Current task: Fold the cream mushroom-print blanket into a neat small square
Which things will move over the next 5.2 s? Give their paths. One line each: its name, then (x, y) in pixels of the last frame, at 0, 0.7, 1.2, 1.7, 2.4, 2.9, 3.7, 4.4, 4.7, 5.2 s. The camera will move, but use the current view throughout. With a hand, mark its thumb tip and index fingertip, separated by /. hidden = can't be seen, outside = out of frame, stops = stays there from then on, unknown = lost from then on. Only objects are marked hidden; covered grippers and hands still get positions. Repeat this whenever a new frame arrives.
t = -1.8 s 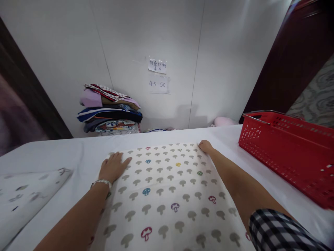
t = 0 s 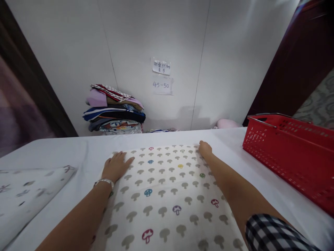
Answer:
cream mushroom-print blanket: (170, 192) (168, 195) (169, 195) (168, 193) (166, 191) (166, 191) (167, 191) (167, 191) (167, 189) (162, 189)
left hand: (132, 158)/(125, 153) (125, 154)/(125, 155) (123, 153)/(121, 152) (123, 155)/(119, 147) (129, 170)/(127, 163) (129, 170)/(126, 163) (129, 170)/(126, 163) (129, 170)/(127, 163) (129, 170)/(127, 163) (146, 201)/(146, 186)
right hand: (201, 147)/(200, 145) (200, 150)/(201, 149) (201, 146)/(200, 144) (200, 144)/(199, 141) (202, 145)/(199, 146) (197, 145)/(196, 144) (198, 142)/(197, 143) (199, 145)/(199, 144) (198, 142)/(199, 144) (219, 168)/(218, 164)

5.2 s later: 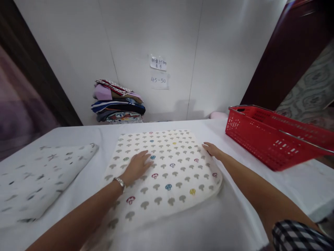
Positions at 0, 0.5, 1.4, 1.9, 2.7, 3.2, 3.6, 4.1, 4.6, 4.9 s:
cream mushroom-print blanket: (162, 158) (155, 170) (157, 173) (156, 172) (155, 170) (155, 170) (155, 171) (157, 174) stops
left hand: (152, 161)/(151, 155) (180, 211)/(180, 195) (183, 208)/(184, 205) (185, 209)/(188, 201) (206, 196)/(212, 191) (214, 194)/(211, 192) (213, 193)/(212, 194) (204, 201)/(211, 196) (186, 204)/(188, 199) (183, 204)/(188, 200)
right hand: (203, 144)/(203, 143) (216, 164)/(217, 159) (218, 176)/(218, 167) (220, 177)/(219, 167) (221, 177)/(218, 168) (223, 177)/(220, 168) (222, 178)/(218, 170) (222, 188)/(216, 183) (212, 203)/(205, 199) (204, 199)/(198, 197)

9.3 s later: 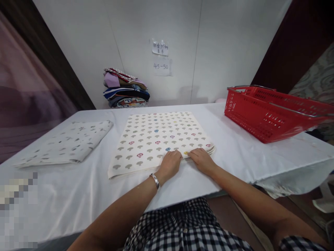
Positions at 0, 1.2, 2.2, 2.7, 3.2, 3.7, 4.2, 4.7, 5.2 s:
left hand: (181, 157)/(181, 160) (178, 162)/(180, 162) (111, 181)/(114, 178) (107, 185)/(112, 177) (104, 189)/(110, 179) (103, 185)/(108, 180) (103, 186)/(109, 180) (114, 181)/(119, 176) (115, 178)/(121, 177)
right hand: (192, 157)/(187, 155) (190, 161)/(186, 161) (177, 163)/(171, 162) (176, 164)/(169, 163) (175, 167)/(170, 164) (175, 167)/(170, 165) (179, 165)/(172, 164) (177, 165)/(171, 165) (165, 166)/(159, 167)

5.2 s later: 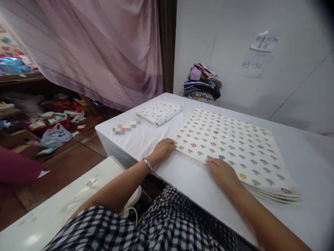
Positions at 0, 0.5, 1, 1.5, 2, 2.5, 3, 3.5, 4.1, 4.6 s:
cream mushroom-print blanket: (226, 143) (226, 143) (226, 140) (224, 139) (220, 139) (215, 138) (216, 137) (215, 137) (217, 137) (218, 137)
left hand: (174, 148)/(177, 150) (172, 150)/(177, 149) (171, 149)/(176, 149) (167, 143)/(172, 145) (187, 154)/(191, 152) (272, 199)/(281, 196) (290, 201)/(285, 195) (288, 194)/(280, 197) (286, 193)/(281, 200) (287, 196)/(283, 199)
right hand: (215, 167)/(207, 164) (214, 168)/(206, 164) (226, 175)/(214, 167) (262, 194)/(247, 182) (271, 198)/(261, 188) (298, 213)/(304, 203) (292, 198)/(285, 194) (295, 194)/(292, 199) (292, 195)/(292, 203) (298, 199)/(295, 206)

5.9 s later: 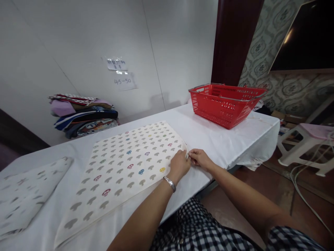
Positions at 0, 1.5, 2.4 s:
left hand: (188, 157)/(188, 155) (184, 157)/(187, 152) (188, 159)/(189, 147)

